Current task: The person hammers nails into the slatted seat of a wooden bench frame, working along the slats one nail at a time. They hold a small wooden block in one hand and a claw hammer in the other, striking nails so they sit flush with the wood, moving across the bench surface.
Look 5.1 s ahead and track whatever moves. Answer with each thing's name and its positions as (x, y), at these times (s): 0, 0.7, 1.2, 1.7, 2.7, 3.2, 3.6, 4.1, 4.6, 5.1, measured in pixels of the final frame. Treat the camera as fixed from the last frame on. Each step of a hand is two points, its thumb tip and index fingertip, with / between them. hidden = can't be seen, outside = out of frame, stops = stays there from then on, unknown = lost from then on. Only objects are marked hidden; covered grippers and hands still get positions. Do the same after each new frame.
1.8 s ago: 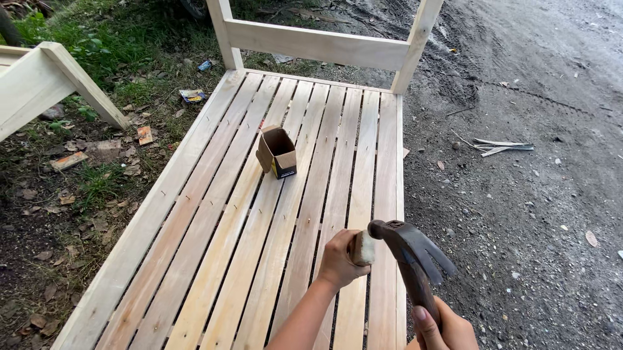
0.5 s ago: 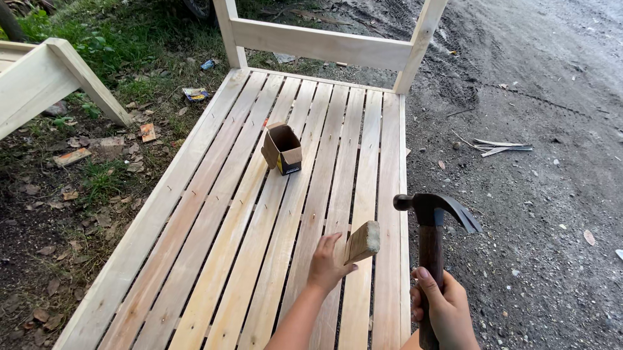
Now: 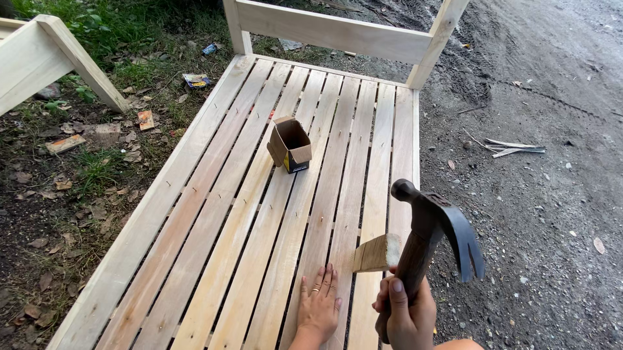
claw hammer: (419, 251) (357, 246) (356, 253) (350, 243) (397, 266) (405, 265) (412, 263) (403, 249) (398, 238) (413, 224)
small wooden block: (376, 254) (376, 254) (376, 254) (376, 254) (376, 254) (398, 221) (384, 228) (270, 216) (287, 237) (317, 227)
left hand: (339, 300)/(333, 272) (330, 287)/(322, 259) (311, 274)/(304, 249) (311, 275)/(304, 250) (303, 264)/(298, 243) (382, 251)/(358, 215) (359, 250)/(346, 228) (278, 237)/(278, 205) (303, 242)/(296, 215) (327, 236)/(323, 210)
right hand: (395, 279)/(391, 271) (347, 260)/(347, 271) (347, 262)/(344, 271) (343, 256)/(340, 268) (381, 278)/(381, 282) (385, 285)/(386, 282) (395, 286)/(396, 282) (390, 272)/(392, 268) (387, 267)/(388, 258) (401, 262)/(403, 253)

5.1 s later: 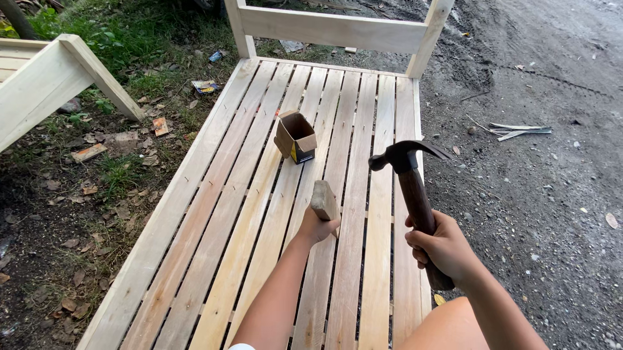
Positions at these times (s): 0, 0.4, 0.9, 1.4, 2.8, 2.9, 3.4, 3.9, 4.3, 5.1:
claw hammer: (416, 199) (385, 222) (394, 223) (384, 231) (395, 226) (394, 224) (347, 228) (341, 209) (377, 207) (390, 219)
small wooden block: (325, 205) (350, 211) stops
left hand: (337, 222)/(331, 198) (353, 225)/(344, 200) (352, 228)/(345, 206) (352, 227)/(343, 207) (318, 265)/(309, 239) (318, 264)/(309, 239) (324, 271)/(303, 239) (317, 267)/(301, 242) (315, 268)/(299, 243) (349, 231)/(336, 214)
right hand: (406, 236)/(408, 228) (394, 236)/(400, 255) (394, 243)/(398, 261) (394, 248)/(398, 264) (393, 249)/(387, 262) (392, 247)/(386, 259) (342, 245)/(341, 255) (332, 223)/(331, 232) (364, 229)/(360, 226) (401, 236)/(399, 244)

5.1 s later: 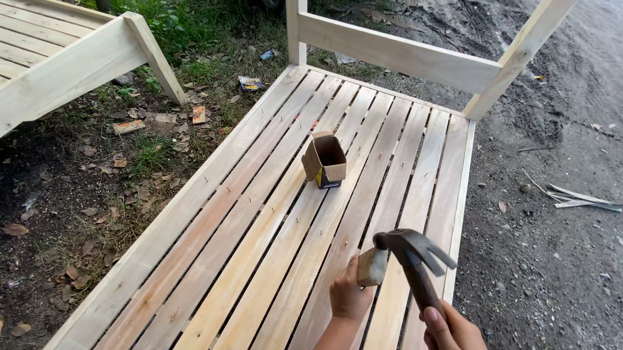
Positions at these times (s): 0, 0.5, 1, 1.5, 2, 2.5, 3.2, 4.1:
claw hammer: (419, 280) (372, 259) (368, 249) (367, 247) (379, 263) (390, 259) (384, 257) (445, 287)
small wooden block: (372, 265) (364, 269) (358, 272) (359, 272) (350, 285) (349, 302) (281, 307) (327, 260)
left hand: (366, 277)/(356, 254) (355, 289)/(345, 259) (352, 289)/(342, 261) (356, 286)/(343, 262) (351, 287)/(342, 264) (349, 308)/(338, 289) (300, 298)/(292, 291) (338, 275)/(328, 252)
right hand: (428, 306)/(423, 312) (379, 275)/(384, 280) (377, 264)/(382, 268) (376, 266)/(385, 269) (378, 267)/(375, 284) (390, 260)/(390, 279) (381, 261)/(389, 279) (430, 302)/(434, 292)

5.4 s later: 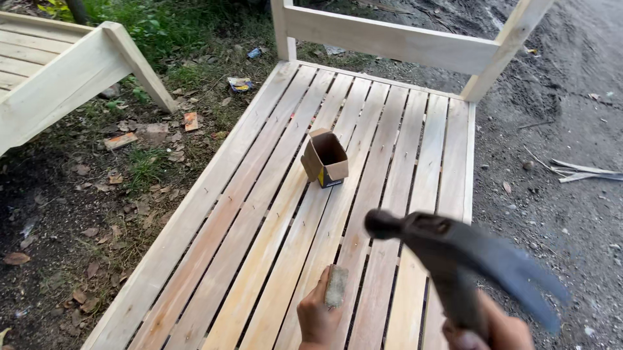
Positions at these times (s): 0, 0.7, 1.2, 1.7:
claw hammer: (458, 287) (384, 303) (347, 249) (373, 236)
small wooden block: (336, 286) (327, 296) (326, 292) (331, 294)
right hand: (445, 323)/(445, 301) (401, 324)/(403, 314) (352, 258)/(364, 261) (378, 259)/(382, 268)

